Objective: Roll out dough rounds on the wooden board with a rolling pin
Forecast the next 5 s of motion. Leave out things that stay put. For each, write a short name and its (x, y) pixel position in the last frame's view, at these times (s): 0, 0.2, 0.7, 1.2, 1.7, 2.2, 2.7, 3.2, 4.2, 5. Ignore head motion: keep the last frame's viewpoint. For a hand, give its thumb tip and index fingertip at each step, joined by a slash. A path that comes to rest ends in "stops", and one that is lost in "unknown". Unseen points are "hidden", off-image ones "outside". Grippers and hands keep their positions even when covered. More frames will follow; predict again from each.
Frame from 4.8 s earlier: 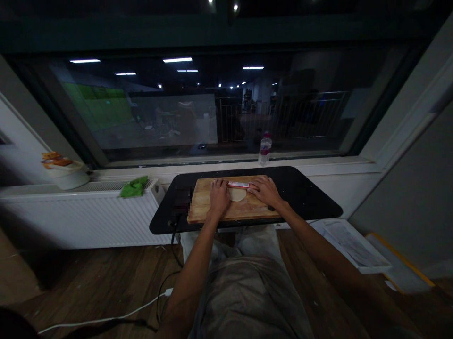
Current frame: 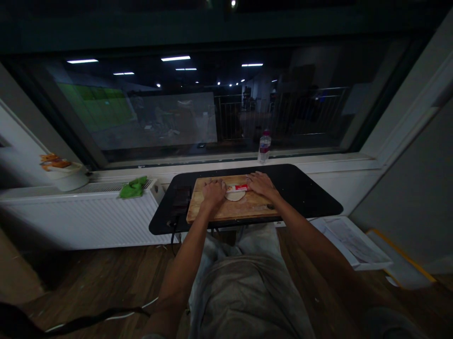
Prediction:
wooden rolling pin with red and white label: (235, 188) (236, 189) (239, 194) (236, 192) (233, 188) (233, 179) (234, 178) (232, 187) (233, 186) (234, 190)
right hand: (248, 179)/(245, 178) (247, 180)/(244, 177) (248, 183)/(246, 180) (250, 180)/(248, 182) (246, 187)/(242, 182) (249, 182)/(247, 179) (248, 181)/(247, 179) (243, 187)/(240, 182) (242, 177)/(242, 168) (246, 184)/(248, 183)

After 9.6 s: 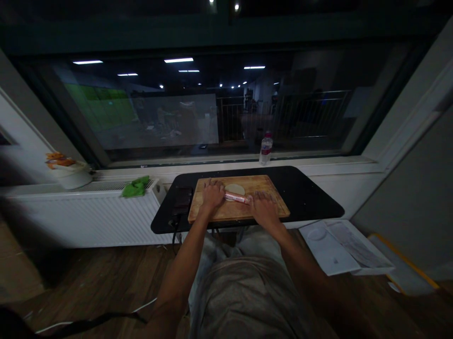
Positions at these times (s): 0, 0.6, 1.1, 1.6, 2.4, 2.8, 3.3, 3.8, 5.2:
wooden rolling pin with red and white label: (236, 198) (236, 191) (233, 190) (233, 189) (235, 192) (235, 192) (230, 190) (234, 174) (231, 182)
left hand: (222, 187)/(222, 186) (223, 182)/(222, 185) (216, 184)/(214, 185) (216, 185)/(215, 187) (219, 193)/(220, 194) (220, 194)/(221, 194) (215, 185)/(215, 182) (221, 194)/(224, 185) (223, 197)/(228, 190)
right hand: (250, 196)/(253, 197) (249, 183)/(251, 185) (249, 177)/(249, 179) (249, 180)/(251, 183) (250, 183)/(251, 186) unknown

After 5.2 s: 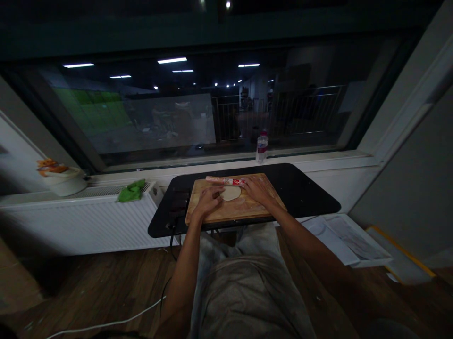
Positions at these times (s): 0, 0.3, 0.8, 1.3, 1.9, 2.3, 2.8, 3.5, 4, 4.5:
left hand: (221, 197)/(226, 190) (221, 196)/(226, 189) (222, 194)/(226, 189) (226, 197)/(227, 190) (233, 196)/(230, 187) (237, 195)/(234, 186) (239, 194)/(240, 187) (239, 195)/(234, 183) (240, 197)/(235, 182) (241, 198)/(235, 182)

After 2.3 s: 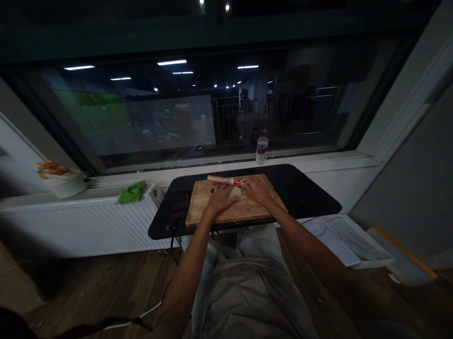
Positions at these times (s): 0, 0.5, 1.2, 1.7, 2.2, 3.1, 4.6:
wooden rolling pin with red and white label: (230, 181) (230, 180) (230, 179) (231, 178) (231, 178) (231, 180) (235, 173)
left hand: (238, 196)/(235, 187) (240, 195)/(241, 188) (240, 196)/(234, 184) (241, 198)/(235, 182) (241, 199)/(235, 183) (241, 199)/(245, 194) (234, 193)/(234, 188)

